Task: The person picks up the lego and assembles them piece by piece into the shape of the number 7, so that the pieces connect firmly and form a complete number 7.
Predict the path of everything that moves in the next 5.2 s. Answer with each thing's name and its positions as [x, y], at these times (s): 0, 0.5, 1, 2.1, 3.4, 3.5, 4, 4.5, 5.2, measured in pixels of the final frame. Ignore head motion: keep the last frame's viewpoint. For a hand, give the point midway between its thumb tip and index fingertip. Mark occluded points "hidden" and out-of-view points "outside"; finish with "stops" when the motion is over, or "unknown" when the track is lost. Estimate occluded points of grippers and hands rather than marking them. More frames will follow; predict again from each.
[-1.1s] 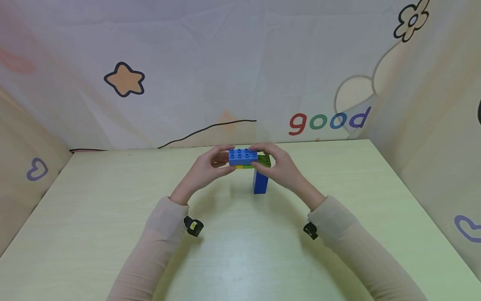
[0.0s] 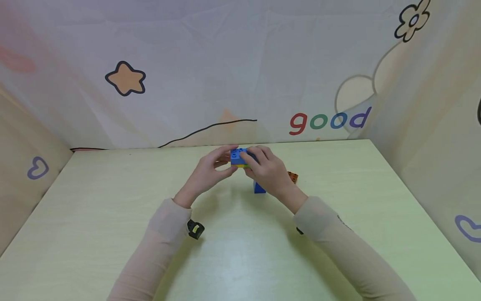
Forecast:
dark blue lego column with green plate: [259, 187] [259, 187] [259, 187] [259, 187] [257, 174] stops
right hand: [245, 162] [247, 161] [250, 161] [252, 161] [285, 152] [286, 156] [287, 173] [289, 176] [291, 168]

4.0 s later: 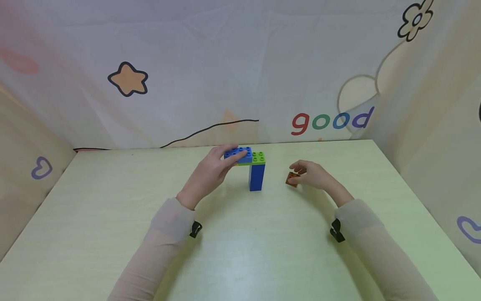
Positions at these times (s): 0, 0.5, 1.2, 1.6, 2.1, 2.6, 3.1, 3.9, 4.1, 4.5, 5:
brown 2x2 lego brick: [292, 179] [292, 178] [293, 169] [291, 156] [276, 147] [264, 150] [259, 152] stops
right hand: [289, 173] [291, 177] [293, 168] [292, 155] [278, 145] [267, 148] [263, 150] [261, 154] [261, 156] stops

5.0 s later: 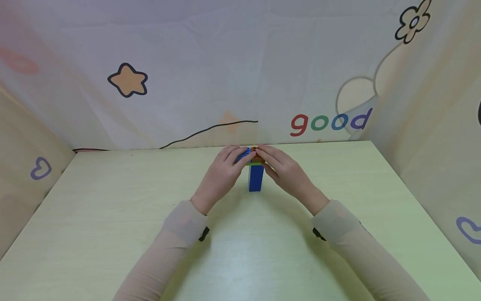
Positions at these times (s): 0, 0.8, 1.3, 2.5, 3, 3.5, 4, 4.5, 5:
light blue 2x4 lego brick: [243, 155] [243, 155] [244, 155] [243, 154] [238, 155] [239, 155] [239, 154] [241, 159] [240, 165]
dark blue lego column with green plate: [256, 176] [256, 176] [256, 176] [256, 176] [256, 176] [256, 175] [261, 181] [261, 189] [259, 195]
left hand: [250, 158] [250, 158] [251, 159] [251, 158] [239, 155] [232, 154] [231, 152] [233, 156] [232, 162]

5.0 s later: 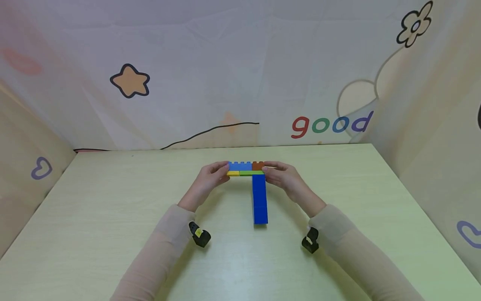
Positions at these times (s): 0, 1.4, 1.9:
light blue 2x4 lego brick: [240, 166] [239, 174] [238, 177]
brown 2x2 lego brick: [258, 166] [257, 174] [255, 176]
small yellow lego plate: [233, 173] [234, 181] [233, 184]
left hand: [233, 163] [233, 174] [232, 177]
right hand: [265, 164] [267, 175] [265, 177]

